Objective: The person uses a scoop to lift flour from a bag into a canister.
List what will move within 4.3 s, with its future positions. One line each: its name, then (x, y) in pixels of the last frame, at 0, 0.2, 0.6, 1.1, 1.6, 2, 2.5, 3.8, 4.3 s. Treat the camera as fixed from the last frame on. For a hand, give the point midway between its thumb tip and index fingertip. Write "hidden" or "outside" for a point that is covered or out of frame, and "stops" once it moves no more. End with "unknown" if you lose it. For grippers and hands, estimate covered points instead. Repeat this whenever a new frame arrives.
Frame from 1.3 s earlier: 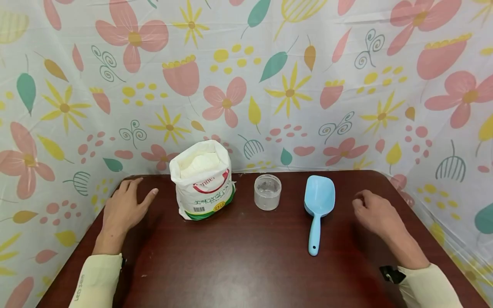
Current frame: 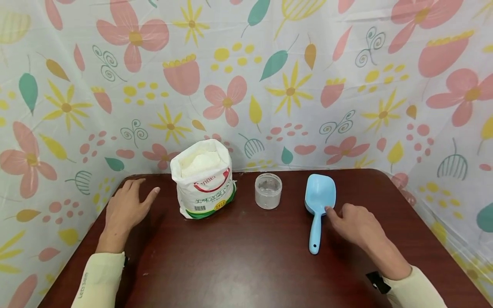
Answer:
left hand: (158, 184) (159, 184) (159, 184) (161, 184) (170, 182) (179, 184) (190, 188) (199, 181) (202, 180)
right hand: (343, 219) (338, 220) (330, 226) (322, 231) stops

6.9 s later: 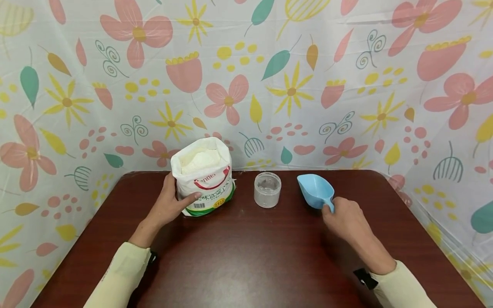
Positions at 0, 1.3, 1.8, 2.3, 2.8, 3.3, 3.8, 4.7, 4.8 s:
light blue plastic scoop: (318, 193) (318, 180) (314, 175) (306, 173) (290, 173) (276, 169) (261, 164) (243, 164) (241, 165)
right hand: (338, 212) (342, 200) (344, 192) (342, 184) (328, 182) (314, 177) (298, 171) (277, 169) (274, 169)

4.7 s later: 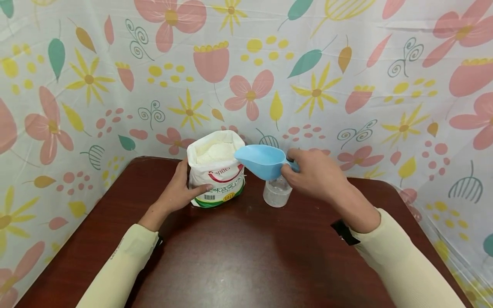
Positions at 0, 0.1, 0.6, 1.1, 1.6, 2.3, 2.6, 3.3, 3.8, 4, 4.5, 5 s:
light blue plastic scoop: (264, 162) (262, 162) (256, 160) (253, 163) (252, 161) (249, 159) (247, 159) (243, 157) (240, 155) (239, 155) (237, 155) (235, 154)
right hand: (299, 170) (296, 170) (290, 168) (288, 167) (287, 164) (281, 162) (278, 161) (274, 159) (270, 157) (270, 158) (267, 156) (264, 156)

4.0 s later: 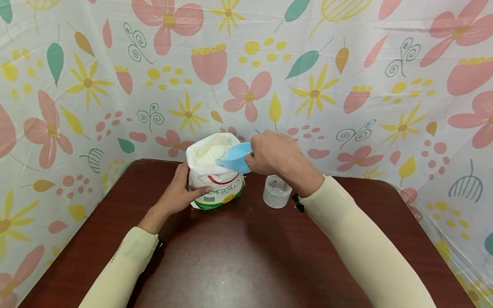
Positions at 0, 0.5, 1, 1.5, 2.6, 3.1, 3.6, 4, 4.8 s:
light blue plastic scoop: (238, 157) (235, 156) (234, 155) (231, 155) (225, 153) stops
right hand: (269, 158) (266, 157) (263, 157) (259, 156) (250, 155) stops

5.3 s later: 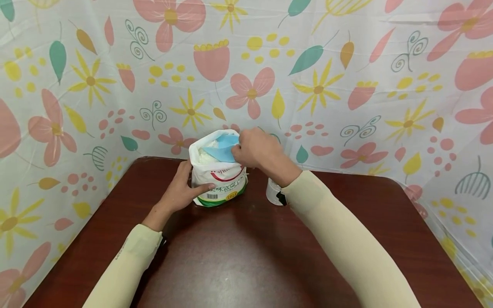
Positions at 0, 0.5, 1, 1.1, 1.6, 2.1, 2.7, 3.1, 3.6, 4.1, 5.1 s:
light blue plastic scoop: (224, 149) (227, 149) (230, 148) (231, 148) (233, 148) (236, 145) (248, 146) (254, 149) (266, 155) (280, 163) (302, 175)
right hand: (252, 151) (254, 150) (259, 148) (261, 148) (265, 148) (270, 146) (283, 148) (289, 155) (303, 161) (317, 172) (339, 184)

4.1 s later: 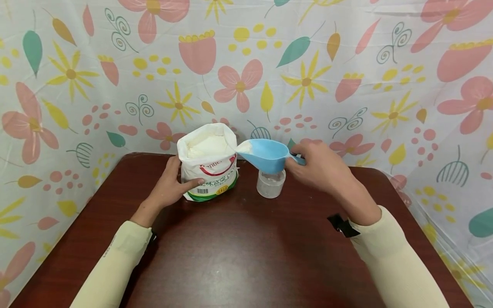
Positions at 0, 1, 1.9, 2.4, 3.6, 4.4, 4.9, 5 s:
light blue plastic scoop: (268, 157) (291, 167) (296, 174) (295, 174) (288, 171) (285, 171) stops
right hand: (304, 165) (326, 176) (326, 182) (324, 179) (317, 172) (309, 165) (301, 158) (301, 157)

